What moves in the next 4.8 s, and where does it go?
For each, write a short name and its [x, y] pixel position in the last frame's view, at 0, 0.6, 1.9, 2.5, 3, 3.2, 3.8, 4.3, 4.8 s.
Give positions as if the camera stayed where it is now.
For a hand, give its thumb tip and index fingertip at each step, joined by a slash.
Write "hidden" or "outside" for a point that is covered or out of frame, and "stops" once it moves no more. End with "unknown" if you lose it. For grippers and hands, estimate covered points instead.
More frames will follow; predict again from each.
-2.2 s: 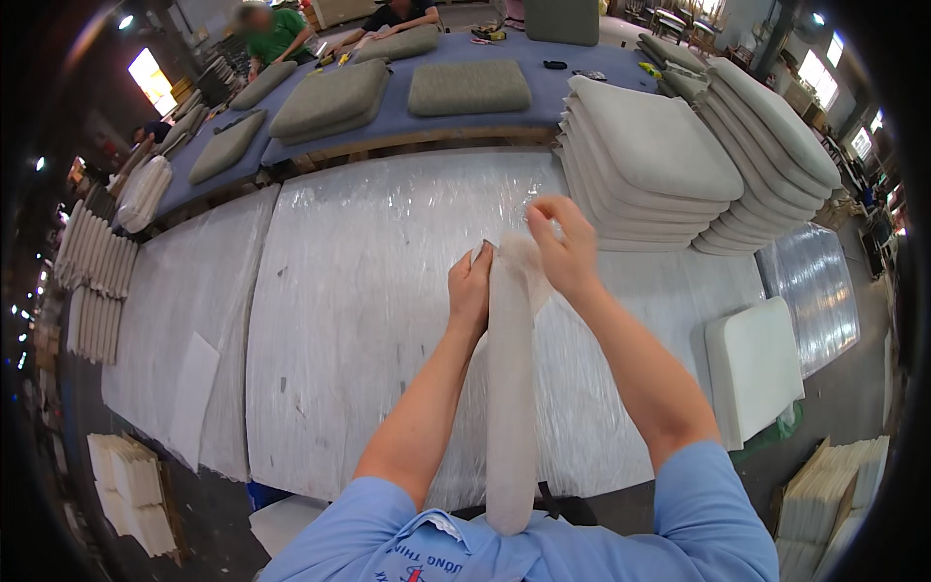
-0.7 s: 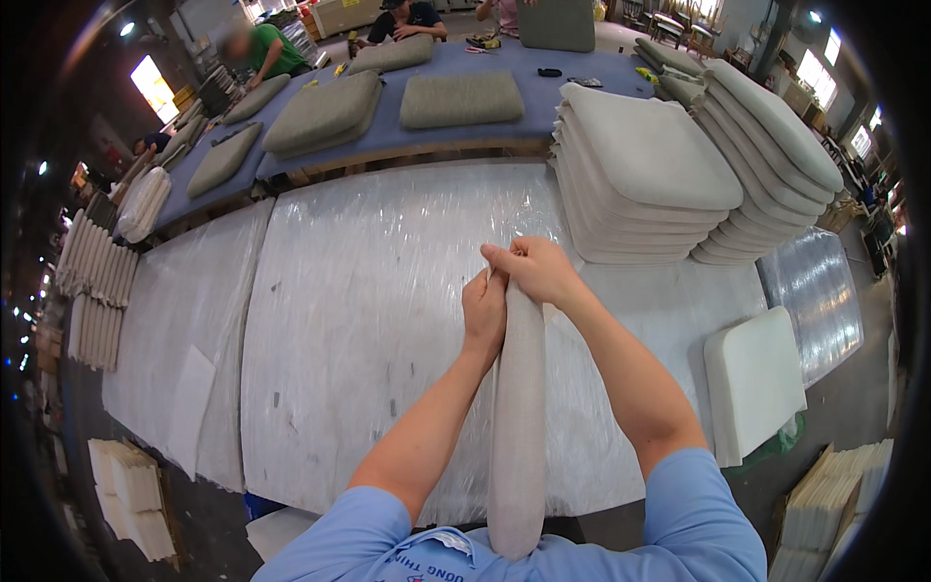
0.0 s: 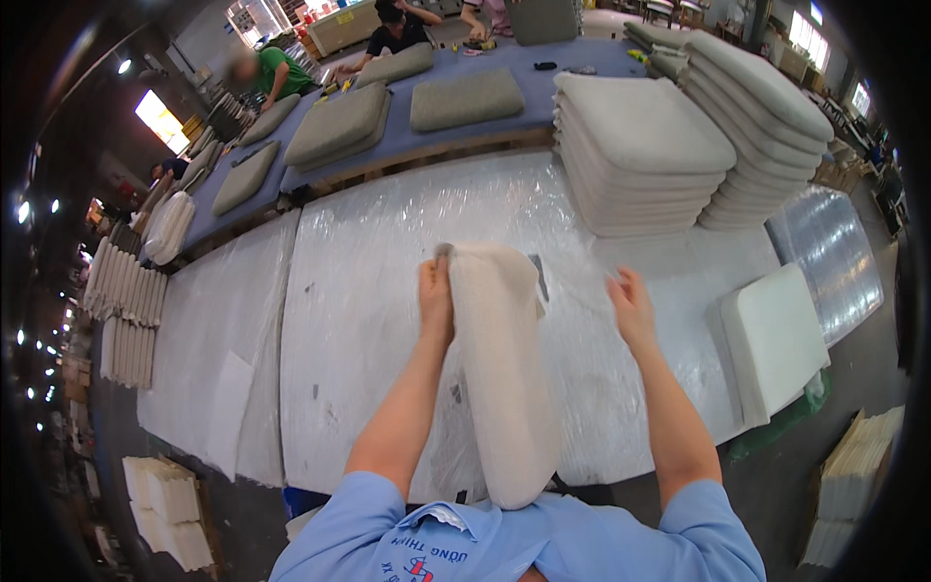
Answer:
beige fabric-covered seat cushion: [505, 375] [494, 409] [509, 391] [511, 387] [510, 385] [508, 386] [513, 380] [510, 390] [520, 380]
left hand: [438, 258]/[445, 262] [441, 458]/[435, 447] [511, 430]/[492, 370] [498, 273]/[490, 251] [505, 274]/[509, 263] [511, 266]/[521, 270] [507, 260]/[521, 265] [506, 239]/[507, 254] [460, 306]/[463, 298]
right hand: [610, 281]/[617, 268] [587, 408]/[582, 402] [525, 393]/[535, 352] [538, 278]/[538, 261] [532, 250]/[527, 257] [524, 237]/[527, 258] [517, 229]/[528, 247] [526, 250]/[521, 276] [532, 343]/[574, 287]

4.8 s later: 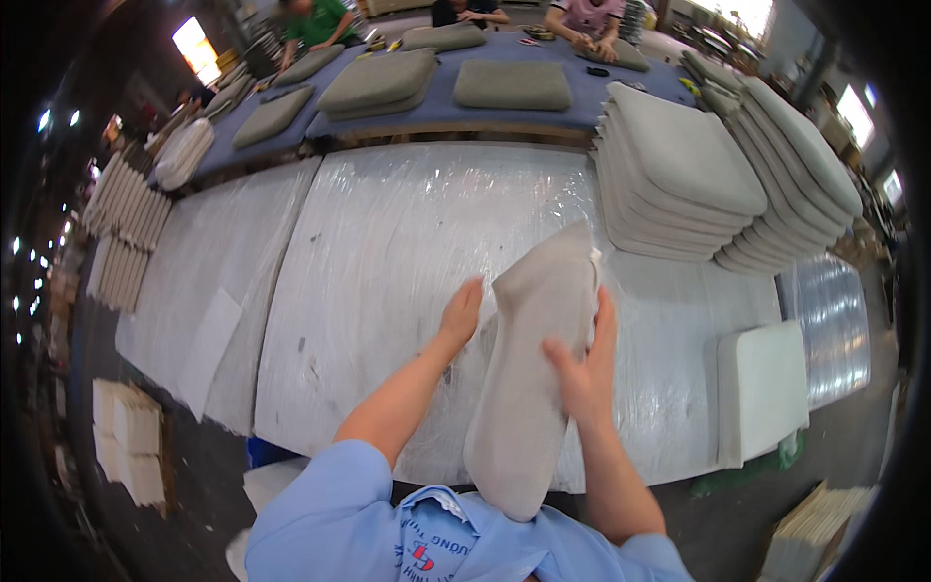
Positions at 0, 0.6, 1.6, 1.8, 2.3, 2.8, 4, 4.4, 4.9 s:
beige fabric-covered seat cushion: [532, 371] [538, 439] [518, 464] [516, 465] [521, 467] [511, 468] [513, 461] stops
left hand: [479, 284]/[482, 276] [444, 408]/[432, 419] [512, 418]/[507, 394] [512, 409]/[511, 387] [522, 388]/[525, 375] [523, 378]/[524, 377] [496, 368]/[491, 368] [519, 384]/[511, 376] [518, 383]/[517, 378]
right hand: [553, 337]/[606, 292] [630, 453]/[639, 440] [555, 435]/[566, 414] [573, 419]/[587, 396] [589, 399]/[593, 398] [587, 393]/[579, 399] [598, 385]/[594, 391] [568, 397]/[573, 400] [567, 385]/[566, 393]

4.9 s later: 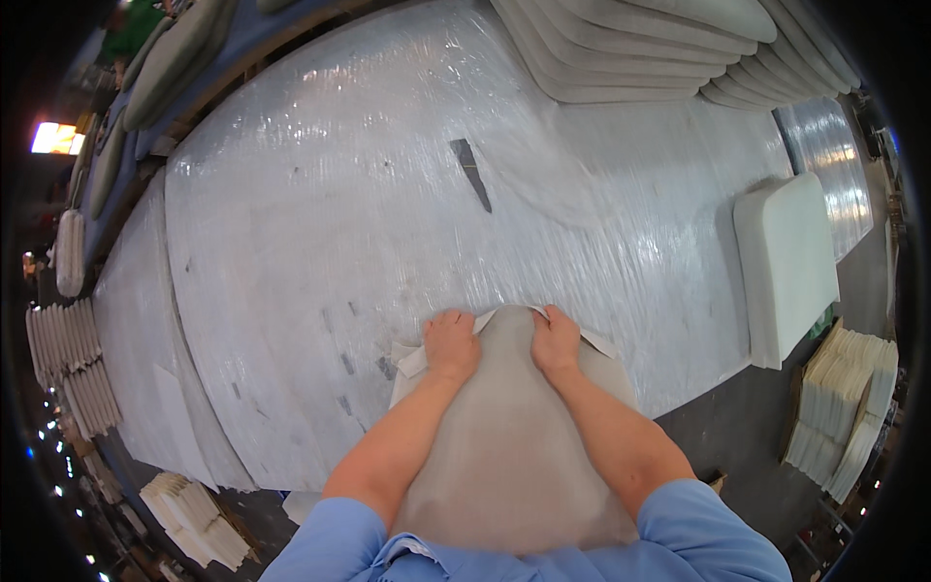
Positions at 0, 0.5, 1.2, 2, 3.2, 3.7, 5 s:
beige fabric-covered seat cushion: [509, 434] [516, 427] [517, 440] [520, 401] [527, 454] [516, 466] [509, 438]
left hand: [472, 332]/[469, 326] [496, 382]/[493, 348] [357, 453]/[386, 432] [302, 399]/[350, 381] [511, 466]/[505, 430] [490, 512]/[479, 452] [457, 377]/[456, 360]
right hand: [537, 312]/[540, 319] [508, 362]/[505, 323] [678, 413]/[641, 402] [699, 336]/[648, 339] [545, 480]/[565, 439] [542, 552]/[542, 508] [529, 362]/[530, 340]

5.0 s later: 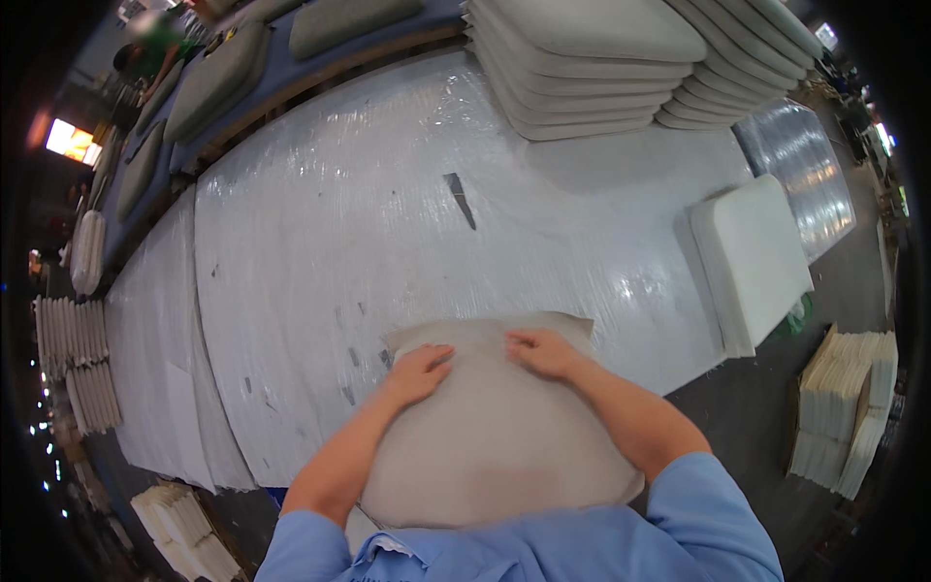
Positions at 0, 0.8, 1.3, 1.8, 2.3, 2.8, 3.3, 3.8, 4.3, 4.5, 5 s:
beige fabric-covered seat cushion: [495, 422] [505, 378] [502, 386] [509, 390] [500, 447] [499, 466] [497, 464] [503, 470] [503, 464] stops
left hand: [449, 365]/[448, 354] [338, 353]/[354, 342] [521, 417]/[527, 370] [401, 387]/[387, 350] [326, 449]/[363, 434] [417, 461]/[427, 444] [431, 392]/[425, 373] [450, 389]/[444, 377] [452, 375]/[446, 374] [450, 373]/[447, 372] [450, 367]/[447, 366]
right hand: [510, 352]/[512, 338] [671, 294]/[630, 305] [644, 334]/[636, 320] [624, 348]/[619, 344] [667, 408]/[635, 405] [571, 447]/[571, 418] [546, 372]/[545, 355] [543, 367]/[548, 365] [542, 347]/[547, 355] stops

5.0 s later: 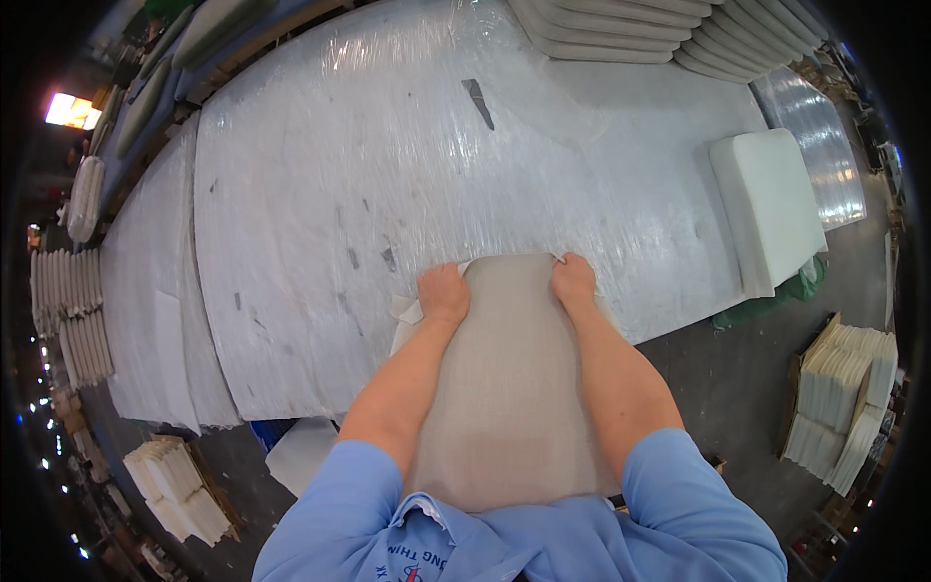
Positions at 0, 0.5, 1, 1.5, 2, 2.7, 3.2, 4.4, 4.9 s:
beige fabric-covered seat cushion: [509, 386] [501, 378] [499, 379] [498, 366] [508, 378] [507, 386] [517, 386] [515, 358] [581, 337]
left hand: [457, 277]/[454, 278] [458, 282]/[455, 284] [455, 295]/[442, 294] [421, 312]/[420, 300] [443, 336]/[438, 319] [458, 328]/[453, 310] [357, 419]/[381, 401] [292, 345]/[331, 320] [454, 272]/[444, 203]
right hand: [554, 257]/[561, 266] [554, 260]/[556, 266] [554, 252]/[561, 260] [557, 253]/[562, 263] [520, 326]/[517, 299] [505, 321]/[502, 303] [678, 346]/[651, 346] [689, 273]/[655, 280] [650, 359]/[636, 342]

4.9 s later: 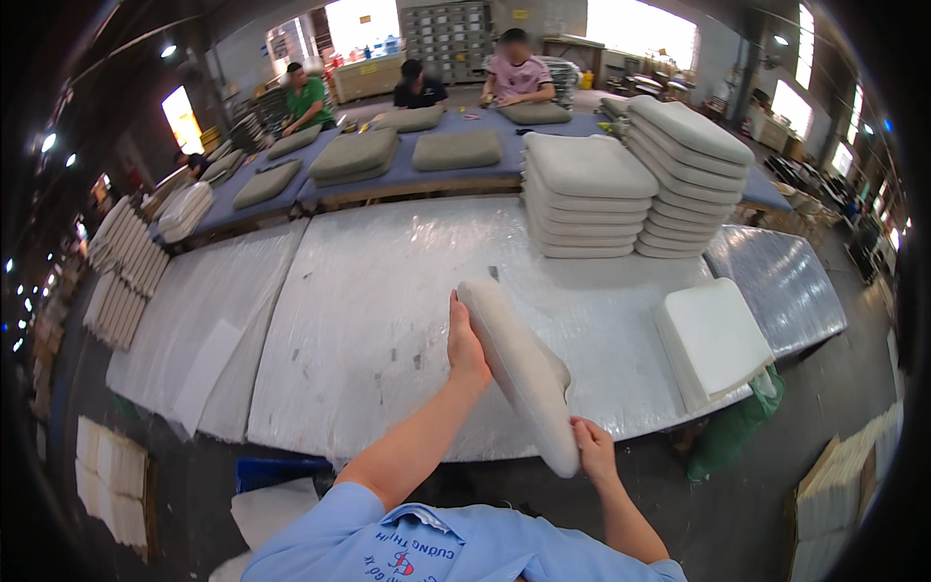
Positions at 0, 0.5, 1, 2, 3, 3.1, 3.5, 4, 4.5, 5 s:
beige fabric-covered seat cushion: [521, 378] [557, 365] [588, 396] [581, 449] [526, 434] [507, 427] [491, 422] [484, 438] [486, 454] [494, 456]
left hand: [461, 301]/[463, 293] [550, 386]/[521, 333] [566, 460]/[559, 393] [536, 513]/[584, 467] [428, 399]/[435, 391] [403, 396]/[411, 388] [409, 447]/[405, 441] [451, 425]/[445, 413] [463, 408]/[449, 400] [469, 392]/[471, 379]
right hand: [579, 421]/[571, 416] [537, 437]/[555, 409] [623, 384]/[625, 362] [697, 412]/[681, 403] [629, 445]/[617, 431] [614, 432]/[599, 421] [586, 411]/[580, 407] [531, 426]/[548, 410] [516, 389]/[515, 382] [515, 387]/[511, 379]

